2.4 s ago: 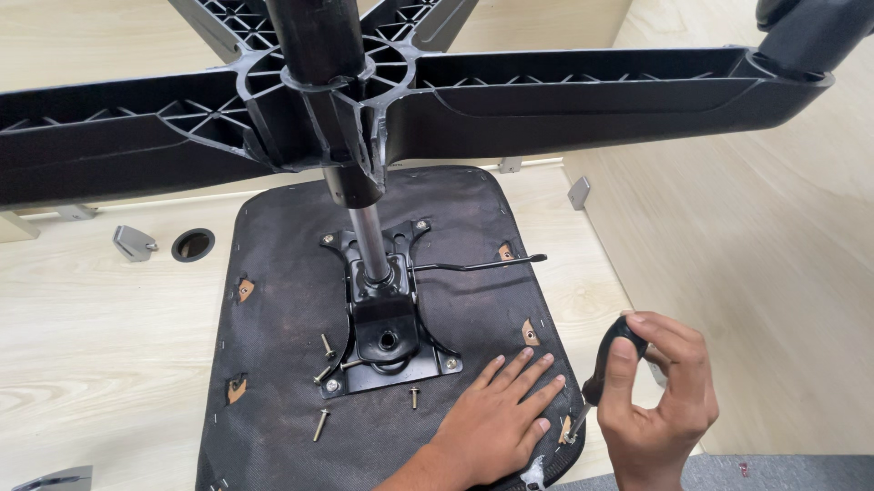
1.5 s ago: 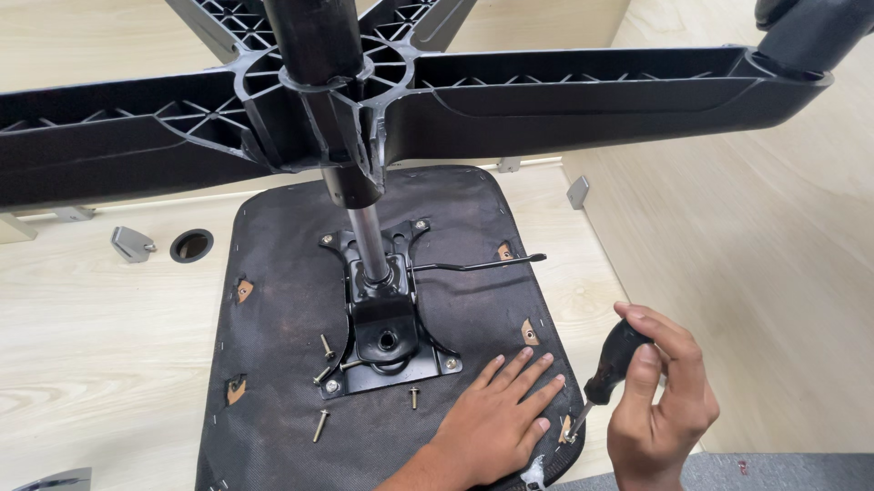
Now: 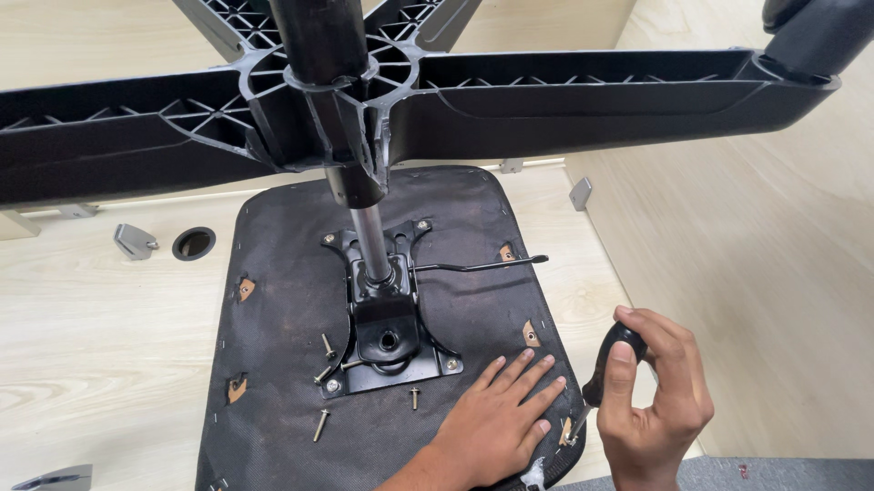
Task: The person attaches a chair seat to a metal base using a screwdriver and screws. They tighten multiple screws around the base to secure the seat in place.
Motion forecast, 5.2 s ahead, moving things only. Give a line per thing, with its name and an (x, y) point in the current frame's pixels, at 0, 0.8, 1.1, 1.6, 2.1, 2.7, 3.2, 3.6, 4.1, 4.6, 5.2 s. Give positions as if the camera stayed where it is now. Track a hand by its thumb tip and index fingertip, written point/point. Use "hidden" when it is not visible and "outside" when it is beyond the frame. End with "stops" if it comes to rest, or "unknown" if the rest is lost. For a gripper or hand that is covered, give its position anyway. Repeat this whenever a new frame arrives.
black-handled screwdriver: (601, 378) (607, 375) (605, 368) (599, 366) (592, 360) (639, 335) (520, 376) (445, 362) (460, 356) (543, 319) (556, 323)
silver screw: (415, 400) (415, 400) (415, 400) (415, 400) (415, 400) (415, 400) (415, 400) (421, 390) (429, 378) hidden hidden
left hand: (547, 427)/(559, 380) (546, 426)/(558, 381) (546, 427)/(559, 381) (546, 425)/(558, 380) (546, 424)/(559, 379) (516, 415)/(531, 395) (418, 406)/(393, 398) (417, 406)/(408, 397) (421, 384)/(419, 371) (425, 392)/(425, 370) (423, 391)/(425, 374)
right hand: (622, 338)/(625, 312) (636, 340)/(643, 320) (639, 333)/(634, 307) (624, 327)/(630, 305) (611, 320)/(619, 303) (624, 290)/(628, 283) (499, 291)/(507, 309) (416, 373)/(432, 374) (431, 372)/(440, 370) (521, 325)/(531, 330) (530, 330)/(540, 338)

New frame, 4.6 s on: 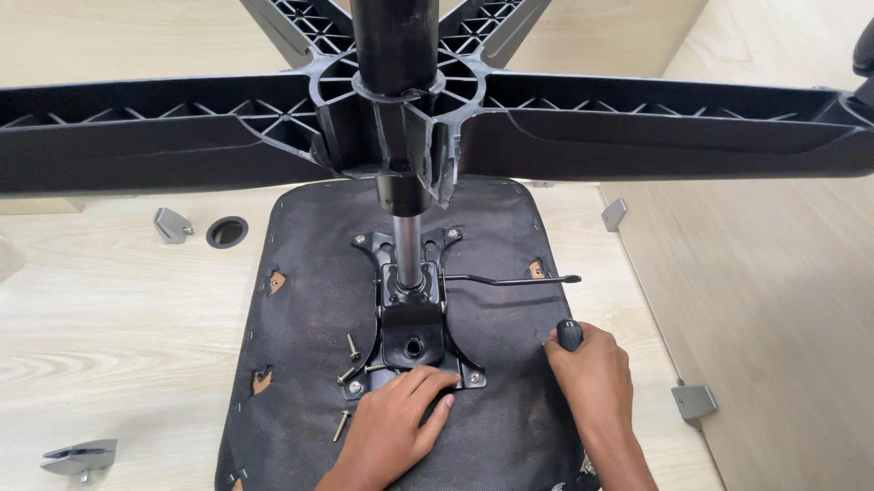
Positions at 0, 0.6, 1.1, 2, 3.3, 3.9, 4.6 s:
black-handled screwdriver: (571, 337) (584, 342) (591, 344) (600, 351) (594, 350) (591, 351) (618, 335)
right hand: (549, 341)/(557, 346) (558, 347)/(566, 356) (567, 344)/(573, 354) (569, 346)/(577, 350) (566, 351)/(571, 354) (563, 348)/(575, 360) (590, 324)/(595, 327)

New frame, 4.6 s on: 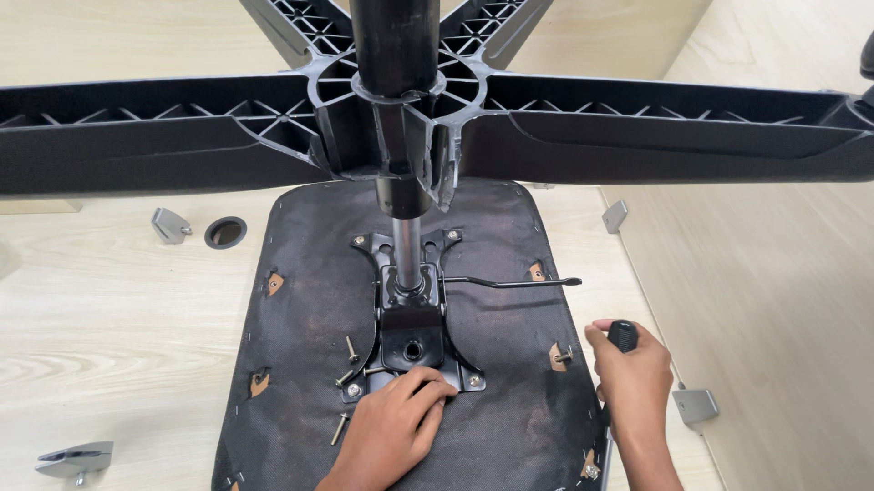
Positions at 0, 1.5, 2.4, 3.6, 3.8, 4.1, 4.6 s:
black-handled screwdriver: (621, 340) (585, 355) (589, 350) (601, 359) (614, 401) stops
right hand: (593, 329)/(598, 332) (551, 355)/(569, 363) (554, 356)/(564, 356) (562, 355)/(562, 357) stops

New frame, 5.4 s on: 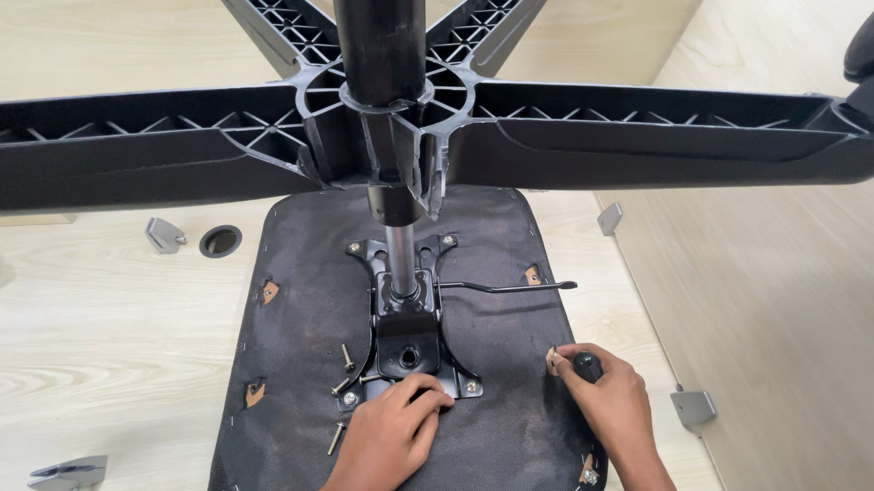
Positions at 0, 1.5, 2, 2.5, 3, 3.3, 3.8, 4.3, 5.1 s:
black-handled screwdriver: (589, 368) (583, 372) (581, 372) (582, 368) (577, 366) (576, 371) (576, 373) (593, 358) (602, 336)
right hand: (557, 363)/(563, 362) (554, 364)/(564, 363) (547, 367)/(564, 364) (546, 361)/(565, 362) (538, 362)/(567, 367) (547, 365)/(567, 364) (553, 369)/(560, 362) (558, 343)/(579, 359) (576, 316)/(602, 297)

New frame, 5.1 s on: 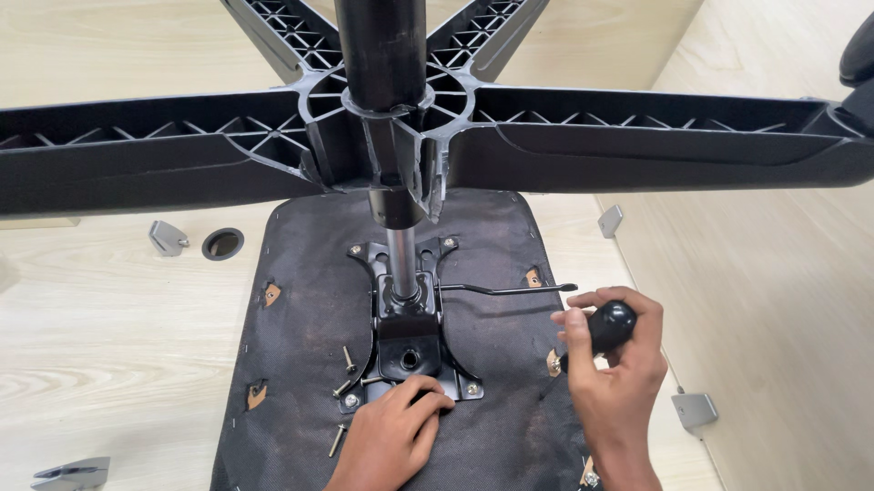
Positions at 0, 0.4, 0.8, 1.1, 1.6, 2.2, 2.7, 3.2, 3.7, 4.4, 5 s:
black-handled screwdriver: (601, 334) (615, 349) (657, 329) (638, 332) (624, 331) (635, 328) (624, 329) (636, 328) (634, 330) (609, 340) (602, 363)
right hand: (575, 314)/(601, 295) (583, 326)/(613, 325) (641, 300)/(668, 310) (621, 306)/(648, 311) (604, 303)/(630, 309) (617, 303)/(644, 310) (603, 304)/(629, 311) (620, 302)/(644, 309) (618, 305)/(642, 313) (575, 322)/(608, 317) (569, 338)/(607, 339)

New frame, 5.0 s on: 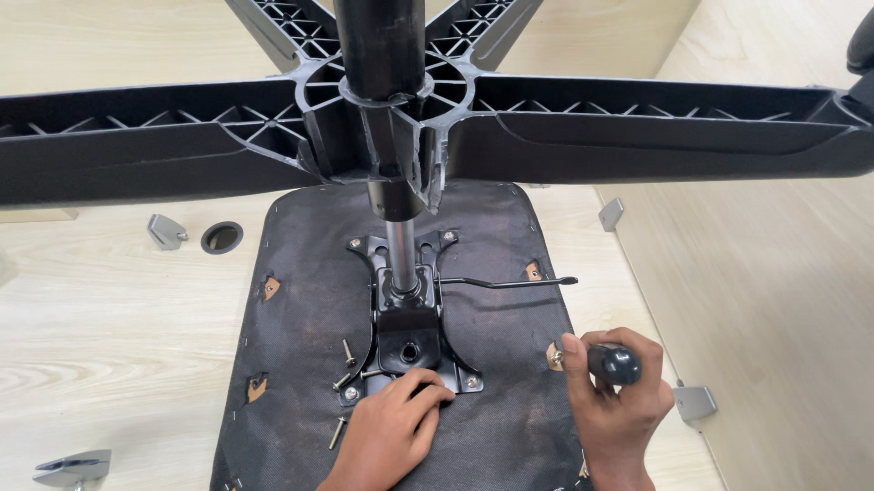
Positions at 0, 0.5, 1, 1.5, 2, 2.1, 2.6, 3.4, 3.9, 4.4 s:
black-handled screwdriver: (604, 361) (609, 358) (618, 356) (624, 353) (607, 315) (615, 311) (603, 317) (597, 315) (597, 308) (599, 309)
left hand: (438, 407)/(445, 395) (561, 378)/(559, 345) (563, 362)/(560, 352) (564, 359)/(562, 352) (563, 356)/(563, 355) (559, 356)/(563, 353) (561, 358)/(558, 360) (475, 411)/(478, 365) stops
right hand: (570, 336)/(609, 337) (583, 330)/(614, 334) (590, 327)/(620, 331) (601, 323)/(635, 330) (608, 298)/(636, 283) (594, 295)/(638, 291) (612, 311)/(641, 276) (611, 303)/(628, 267) (621, 296)/(628, 257) (627, 290)/(633, 258)

